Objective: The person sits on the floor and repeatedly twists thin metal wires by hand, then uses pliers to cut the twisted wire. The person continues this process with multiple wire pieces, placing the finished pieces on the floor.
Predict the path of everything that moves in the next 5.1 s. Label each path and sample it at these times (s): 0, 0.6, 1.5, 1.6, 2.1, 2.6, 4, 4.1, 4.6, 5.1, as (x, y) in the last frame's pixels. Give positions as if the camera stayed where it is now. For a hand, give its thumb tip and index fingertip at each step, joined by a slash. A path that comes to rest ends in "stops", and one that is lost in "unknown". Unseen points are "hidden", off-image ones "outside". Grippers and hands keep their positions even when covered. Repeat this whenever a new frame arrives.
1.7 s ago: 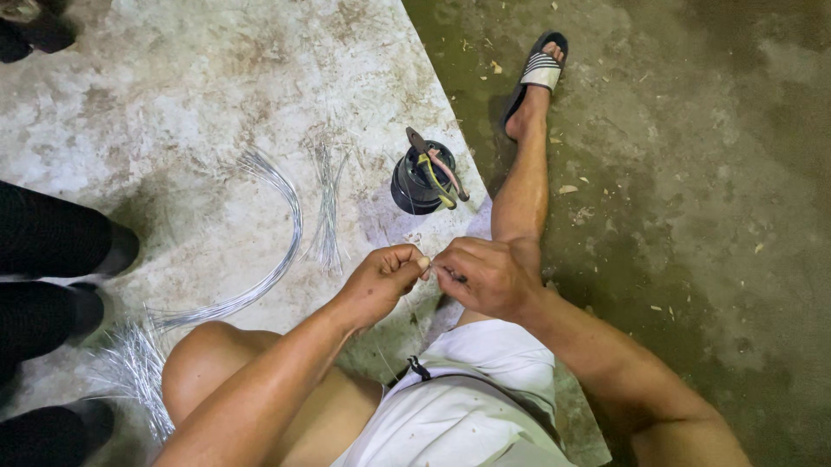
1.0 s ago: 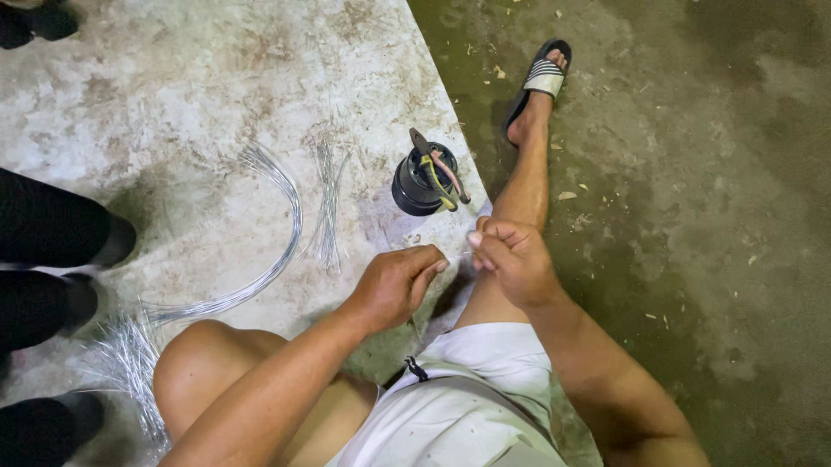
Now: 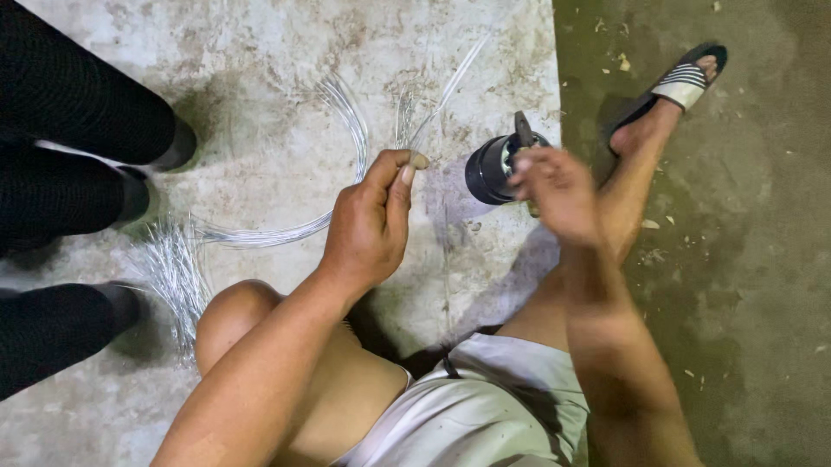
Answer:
thin twisted silver wire strands: (435, 110) (378, 77) (399, 74) (401, 77) (513, 78) (571, 125) (546, 179) (537, 184) (550, 161) (553, 184)
left hand: (407, 178)/(418, 166) (368, 132)/(380, 121) (380, 135)/(391, 129) (384, 136)/(394, 129) (430, 175)/(444, 169) (454, 212)/(467, 212) (478, 252)/(498, 261) (480, 253)/(498, 263) (485, 234)/(505, 241) (467, 246)/(484, 262)
right hand: (527, 172)/(522, 164) (384, 207)/(394, 194) (406, 238)/(407, 242) (417, 249)/(423, 239) (470, 257)/(467, 246) (683, 144)/(673, 133) (650, 99)/(647, 100) (646, 96)/(641, 99) (634, 88)/(636, 89) (645, 126)/(632, 126)

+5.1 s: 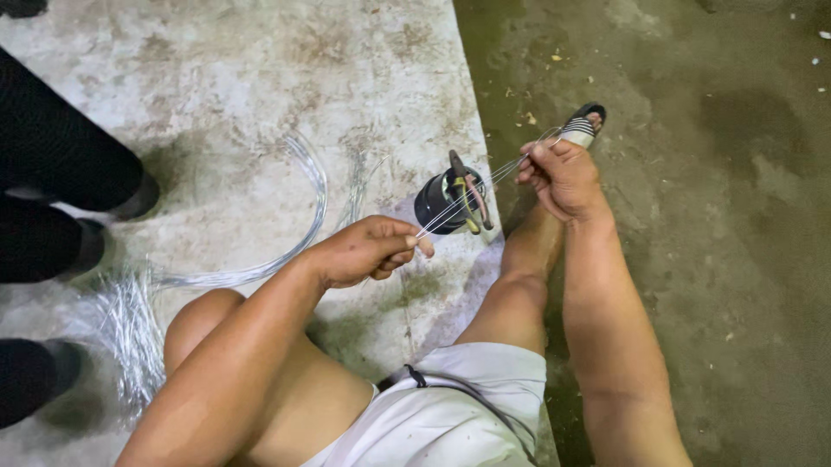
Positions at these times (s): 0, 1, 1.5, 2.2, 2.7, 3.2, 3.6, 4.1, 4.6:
thin twisted silver wire strands: (478, 192) (455, 217) (461, 228) (461, 241) (456, 235) (452, 250) (455, 260) (455, 258) (461, 270)
left hand: (415, 241)/(431, 255) (436, 235)/(445, 217) (454, 240)/(454, 231) (454, 249)/(457, 241) (447, 238)/(448, 242) (447, 247)/(447, 239) (446, 272)/(450, 269) (449, 256)/(451, 250) (454, 283)/(459, 276)
right hand: (538, 149)/(530, 151) (462, 217)/(460, 225) (503, 231)/(491, 225) (483, 238)/(482, 237) (467, 243)/(470, 238) (457, 260)/(461, 252) (463, 254)/(460, 257) (462, 279)/(461, 277) (473, 263)/(468, 265)

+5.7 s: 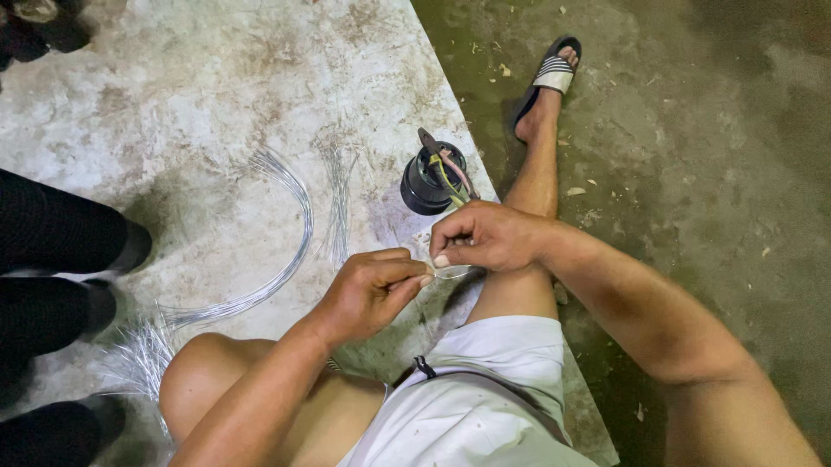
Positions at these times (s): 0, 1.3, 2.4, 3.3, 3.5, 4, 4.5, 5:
left hand: (422, 281)/(427, 273) (416, 274)/(415, 270) (418, 298)/(429, 279) (414, 293)/(426, 273) (417, 299)/(430, 280) (425, 277)/(429, 273) (427, 281)/(431, 272) (418, 293)/(429, 275)
right hand: (444, 264)/(443, 264) (439, 277)/(439, 262) (447, 272)/(447, 279) (446, 283)/(450, 274) (452, 294)/(453, 289) (441, 280)/(446, 268) (443, 272)/(447, 269) (446, 277)/(447, 276)

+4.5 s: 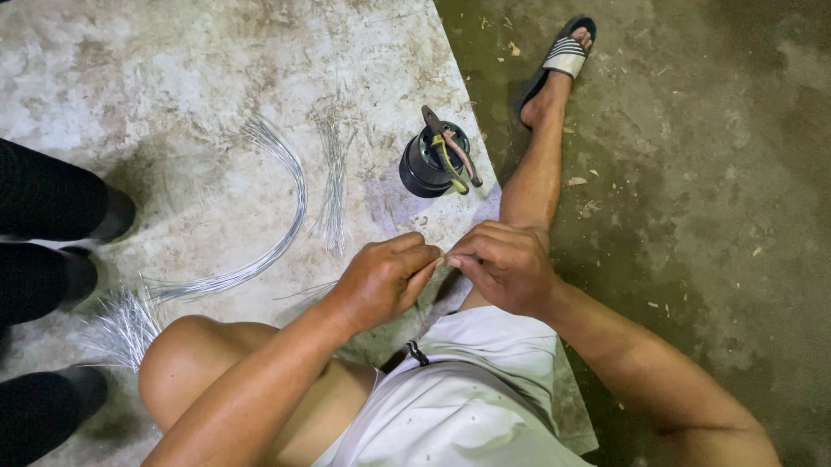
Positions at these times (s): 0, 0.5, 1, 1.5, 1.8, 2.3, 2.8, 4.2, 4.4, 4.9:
thin twisted silver wire strands: (444, 257) (444, 260) (447, 264) (455, 254) (402, 171) (340, 140) (342, 101) (425, 133) stops
pliers with yellow and pink handles: (445, 145) (445, 145) (445, 145) (445, 145) (445, 145) (445, 145) (446, 144) (400, 237) stops
left hand: (434, 268)/(438, 259) (424, 280)/(436, 262) (432, 271)/(434, 259) (431, 255)/(430, 243) (429, 238)/(420, 218) (381, 197)/(381, 188) (347, 195)/(349, 179) (366, 211)/(359, 210) stops
right hand: (452, 261)/(457, 258) (451, 265)/(452, 264) (474, 270)/(483, 269) (487, 275)/(501, 274) (446, 244)/(450, 245) (440, 194)/(463, 160) (456, 173)/(468, 158) (418, 276)/(405, 262) (420, 273)/(413, 257) (422, 268)/(420, 261)

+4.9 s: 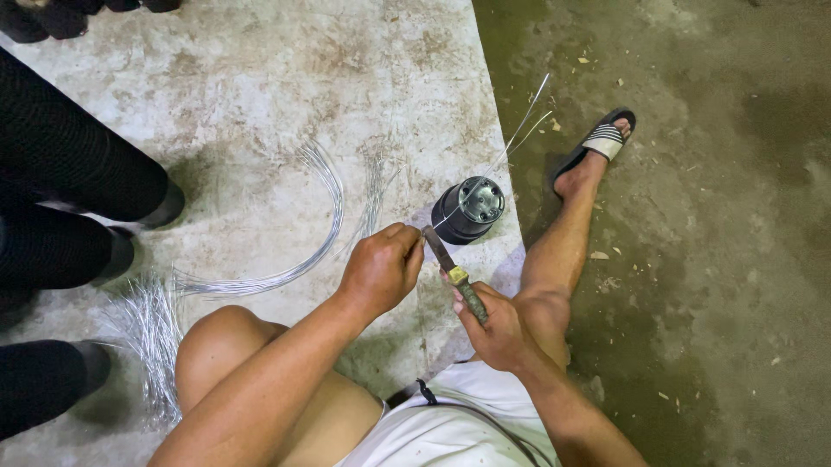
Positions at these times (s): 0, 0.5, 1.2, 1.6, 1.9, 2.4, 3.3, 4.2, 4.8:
thin twisted silver wire strands: (480, 184) (478, 179) (478, 184) (477, 190) (481, 198) (486, 201) (493, 199) (467, 195) (402, 190)
pliers with yellow and pink handles: (456, 274) (456, 274) (457, 277) (459, 280) (460, 283) (461, 285) (466, 289) (468, 282) (486, 197)
left hand: (421, 244)/(418, 243) (422, 240)/(414, 246) (425, 242)/(422, 255) (424, 244)/(425, 254) (424, 246)/(430, 255) (427, 249)/(433, 260) (428, 253)/(433, 263) (392, 266)/(403, 277) (389, 249)/(392, 251)
right hand: (458, 305)/(457, 298) (457, 311)/(448, 299) (457, 307)/(449, 293) (456, 315)/(444, 303) (457, 312)/(451, 304) (456, 317)/(445, 307) (459, 309)/(453, 299) (463, 315)/(462, 304) (475, 222)/(491, 217)

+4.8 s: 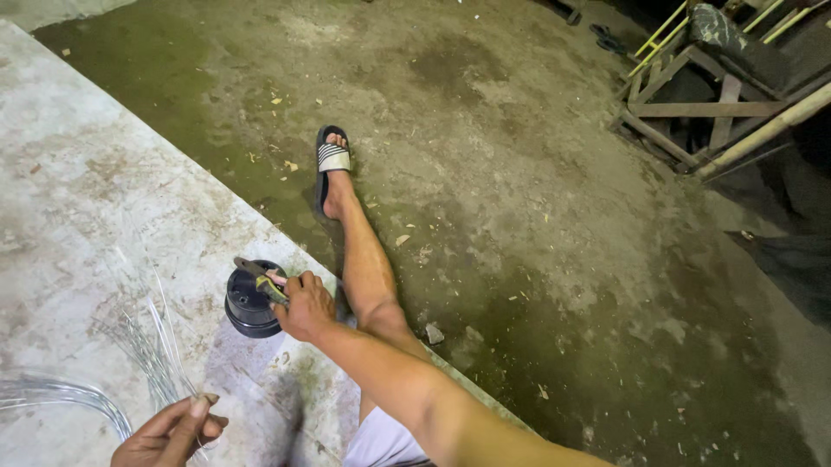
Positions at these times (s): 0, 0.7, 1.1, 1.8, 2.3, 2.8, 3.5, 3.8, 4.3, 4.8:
thin twisted silver wire strands: (169, 340) (189, 341) (189, 315) (216, 327) (243, 320) (260, 321) (276, 313) (266, 322) hidden hidden
left hand: (199, 407)/(208, 403) (218, 404)/(222, 399) (212, 404)/(212, 399) (211, 401)/(211, 398) (223, 405)/(213, 407) (233, 400)/(227, 396) (254, 392)/(253, 394) (257, 395)/(251, 403) (266, 440)/(237, 405) outside/(197, 460)
right hand: (276, 307)/(287, 291) (274, 313)/(283, 290) (267, 313)/(280, 281) (213, 394)/(215, 400) (220, 394)/(233, 404) (239, 378)/(237, 388) (271, 343)/(266, 351) (272, 334)/(266, 333) (227, 415)/(230, 416) outside

